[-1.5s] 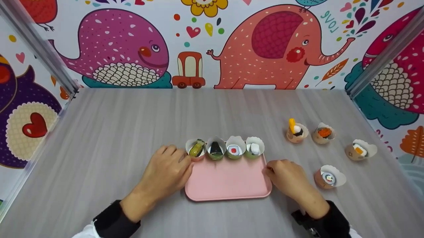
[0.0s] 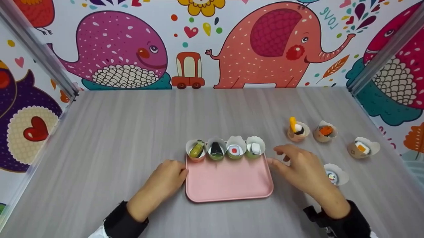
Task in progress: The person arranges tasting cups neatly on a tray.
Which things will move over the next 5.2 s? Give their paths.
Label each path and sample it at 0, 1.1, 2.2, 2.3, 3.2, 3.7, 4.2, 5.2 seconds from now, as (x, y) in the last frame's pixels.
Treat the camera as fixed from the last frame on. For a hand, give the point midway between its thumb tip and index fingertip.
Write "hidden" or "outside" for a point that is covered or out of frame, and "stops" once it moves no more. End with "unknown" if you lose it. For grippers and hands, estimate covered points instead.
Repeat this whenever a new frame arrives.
paper cup with round sushi roll: (335, 176) (335, 176) (332, 176) (331, 176) (328, 171) (316, 165) (291, 162) (245, 167)
right hand: (271, 159) (322, 173) (326, 178) (326, 179) (323, 173) (309, 169) (285, 165) (240, 170)

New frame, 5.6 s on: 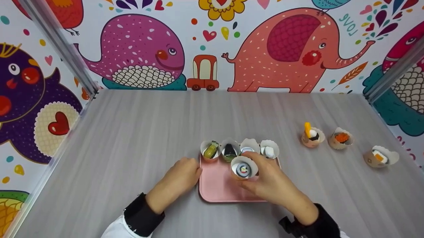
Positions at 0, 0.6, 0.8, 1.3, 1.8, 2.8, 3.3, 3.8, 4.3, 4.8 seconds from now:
paper cup with round sushi roll: (244, 169) (218, 177) (214, 179) stops
right hand: (240, 172) (215, 182) (211, 182) (210, 181) (209, 180) (252, 165) (282, 166) (324, 163) (370, 157) (384, 155)

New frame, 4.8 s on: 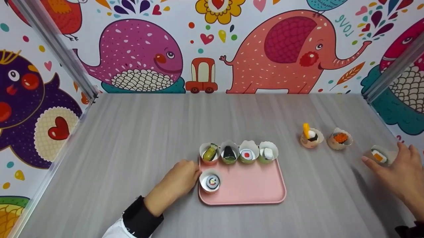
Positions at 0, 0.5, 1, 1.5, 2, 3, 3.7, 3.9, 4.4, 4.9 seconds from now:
paper cup with square orange-centered sushi: (380, 157) (380, 157) (379, 156) (378, 156) (378, 156) (375, 153) (353, 152) (349, 152) (330, 155) (308, 161)
right hand: (383, 154) (382, 156) (381, 158) (379, 158) (379, 159) (373, 155) (348, 152) (341, 152) (322, 155) (302, 160)

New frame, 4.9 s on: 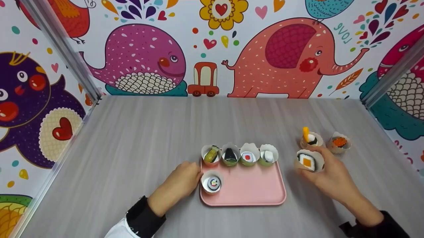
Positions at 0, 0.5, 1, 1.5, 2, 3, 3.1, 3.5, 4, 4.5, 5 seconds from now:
paper cup with square orange-centered sushi: (308, 162) (293, 163) (282, 160) (264, 163) (250, 171) (235, 182) stops
right hand: (302, 162) (288, 164) (278, 162) (258, 165) (246, 173) (231, 185) (230, 186) (230, 186) (233, 182) (249, 171) (278, 168)

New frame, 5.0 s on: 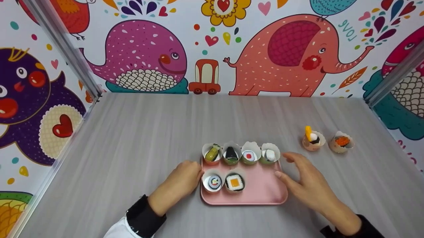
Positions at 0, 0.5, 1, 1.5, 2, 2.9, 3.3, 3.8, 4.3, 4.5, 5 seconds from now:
right hand: (279, 167) (304, 163) (324, 155) (339, 148) (338, 141) (335, 140) (338, 144) (339, 145) (339, 145) (337, 146) (329, 150)

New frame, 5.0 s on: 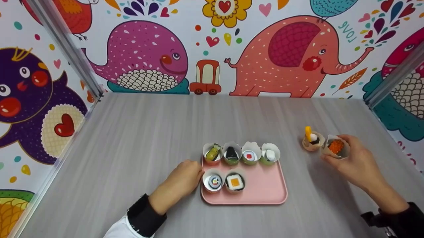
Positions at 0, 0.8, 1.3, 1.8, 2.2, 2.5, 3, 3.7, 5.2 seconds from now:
paper cup with orange roe sushi: (335, 147) (313, 155) (295, 159) (278, 167) (266, 176) (262, 179) (258, 181) stops
right hand: (329, 150) (305, 157) (290, 162) (272, 170) (260, 178) (256, 181) (252, 184) (251, 187) (292, 163)

